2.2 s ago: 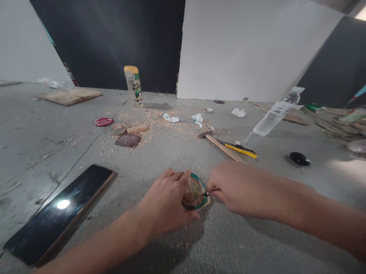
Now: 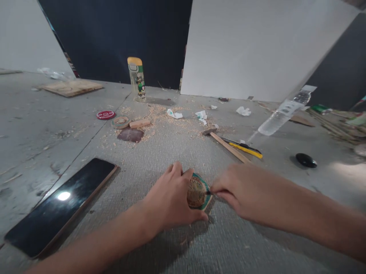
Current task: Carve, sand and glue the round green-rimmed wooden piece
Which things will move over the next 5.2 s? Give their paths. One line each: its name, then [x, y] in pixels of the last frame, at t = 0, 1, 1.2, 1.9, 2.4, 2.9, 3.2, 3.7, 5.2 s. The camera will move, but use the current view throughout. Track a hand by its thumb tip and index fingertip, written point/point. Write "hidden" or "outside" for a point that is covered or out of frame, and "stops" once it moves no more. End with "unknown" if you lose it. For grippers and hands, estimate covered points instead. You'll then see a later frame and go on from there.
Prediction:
round green-rimmed wooden piece: [197, 192] [198, 194] [199, 194] [198, 194] [198, 195] [197, 195] [198, 195] [189, 171] [194, 131]
small wooden-handled carving chisel: [217, 193] [227, 197] [227, 198] [228, 200] [230, 202] [220, 193] [229, 205] [224, 160] [208, 131]
left hand: [207, 222]/[194, 183] [211, 223]/[193, 183] [210, 223]/[193, 178] [200, 222]/[194, 186] [200, 223]/[193, 186] [201, 225]/[194, 184] [201, 221]/[193, 188] [193, 190]/[187, 158] [177, 122]/[176, 110]
right hand: [224, 194]/[225, 207] [219, 197]/[216, 213] unknown

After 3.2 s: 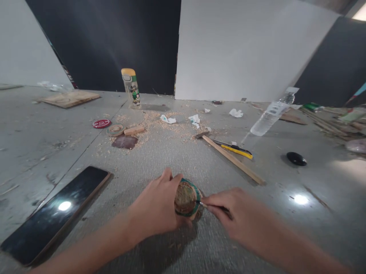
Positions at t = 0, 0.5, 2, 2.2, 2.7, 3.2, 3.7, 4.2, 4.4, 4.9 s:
round green-rimmed wooden piece: [187, 198] [179, 175] [183, 136] [186, 139] [181, 136] [185, 144] [179, 132] [173, 143] [164, 136] [163, 137]
small wooden-handled carving chisel: [216, 207] [211, 163] [196, 136] [198, 139] [205, 123] [202, 128] [203, 128] [200, 125] [195, 138] [190, 146]
left hand: [189, 223]/[182, 191] [182, 194]/[178, 162] [165, 129]/[165, 117] [181, 143]/[181, 136] [180, 134]/[178, 133] [182, 136]/[183, 138] [176, 132]/[179, 125] [169, 125]/[186, 132] [155, 115]/[178, 124] [156, 119]/[175, 121]
right hand: [210, 207]/[202, 220] [199, 162]/[205, 176] [190, 132]/[181, 138] [196, 130]/[180, 138] [193, 124]/[195, 134] [197, 122]/[193, 136] [187, 135]/[191, 137] [196, 128]/[189, 135] [190, 136]/[186, 143] [183, 147]/[181, 144]

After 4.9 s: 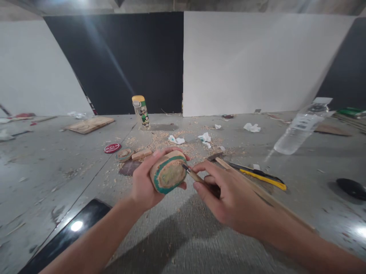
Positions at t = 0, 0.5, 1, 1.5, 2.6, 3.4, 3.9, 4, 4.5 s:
small wooden-handled carving chisel: [202, 182] [205, 184] [203, 185] [201, 184] [198, 180] [198, 183] [197, 184] [196, 187] [197, 181]
left hand: [162, 151]/[183, 153] [159, 154]/[184, 151] [162, 158]/[185, 154] [166, 162]/[186, 157] [158, 160]/[179, 154] [159, 160]/[179, 155] [165, 165]/[181, 158] [165, 165]/[181, 158] [160, 160]/[178, 155]
right hand: [194, 184]/[191, 178] [194, 185]/[192, 182] [193, 185]/[191, 185] [190, 185]/[188, 186] [194, 178]/[183, 184] [192, 184]/[184, 193] [191, 185]/[183, 191] [189, 187]/[180, 189] [193, 182]/[182, 180]

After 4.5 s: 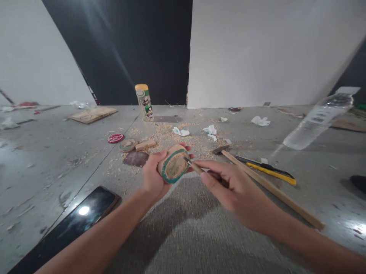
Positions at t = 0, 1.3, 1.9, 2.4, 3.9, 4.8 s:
small wooden-handled carving chisel: [206, 173] [209, 172] [207, 179] [214, 168] [212, 177] [211, 177]
left hand: [167, 150]/[185, 146] [167, 149]/[185, 146] [176, 152]/[190, 147] [166, 142]/[184, 140] [170, 151]/[193, 145] [169, 148]/[189, 142]
right hand: [201, 173]/[190, 171] [201, 172]/[187, 171] [198, 179]/[189, 185] [204, 170]/[192, 161] [210, 176]/[197, 165] [207, 173]/[196, 164]

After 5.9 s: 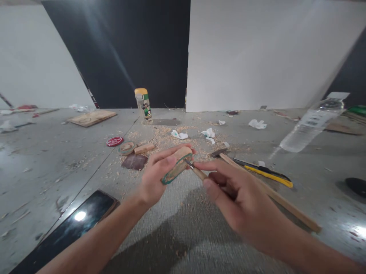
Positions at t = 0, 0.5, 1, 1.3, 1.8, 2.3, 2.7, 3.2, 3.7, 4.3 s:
round green-rimmed wooden piece: [177, 166] [178, 166] [178, 167] [179, 167] [178, 168] [179, 170] [179, 170] [179, 174] stops
small wooden-handled carving chisel: [209, 181] [208, 184] [206, 182] [207, 184] [204, 181] [205, 184] [208, 186] [207, 189] [204, 186] [206, 189]
left hand: [175, 154]/[192, 149] [179, 153]/[192, 150] [179, 149]/[192, 151] [181, 151]/[193, 154] [177, 149]/[191, 150] [176, 146]/[194, 150] [182, 152]/[196, 156] [186, 157]/[195, 164] [182, 151]/[194, 158] [182, 149]/[197, 158]
right hand: [204, 181]/[190, 170] [201, 186]/[188, 173] [200, 183]/[187, 172] [200, 182]/[187, 170] [199, 181]/[187, 170] [200, 184]/[187, 173] [204, 186]/[184, 179] [203, 191]/[183, 185] [198, 188]/[183, 177] [199, 191]/[181, 179]

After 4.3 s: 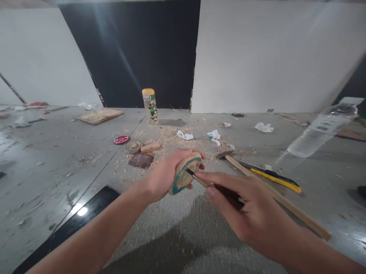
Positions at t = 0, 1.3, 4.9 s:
round green-rimmed wooden piece: [186, 173] [189, 173] [150, 166]
small wooden-handled carving chisel: [216, 189] [212, 206] [210, 187]
dark reddish-brown sandpaper: [141, 161] [141, 161] [162, 147]
left hand: [191, 149]/[206, 158] [189, 146]/[210, 150] [164, 150]/[168, 146]
right hand: [208, 190]/[190, 178] [214, 210]/[187, 194] unknown

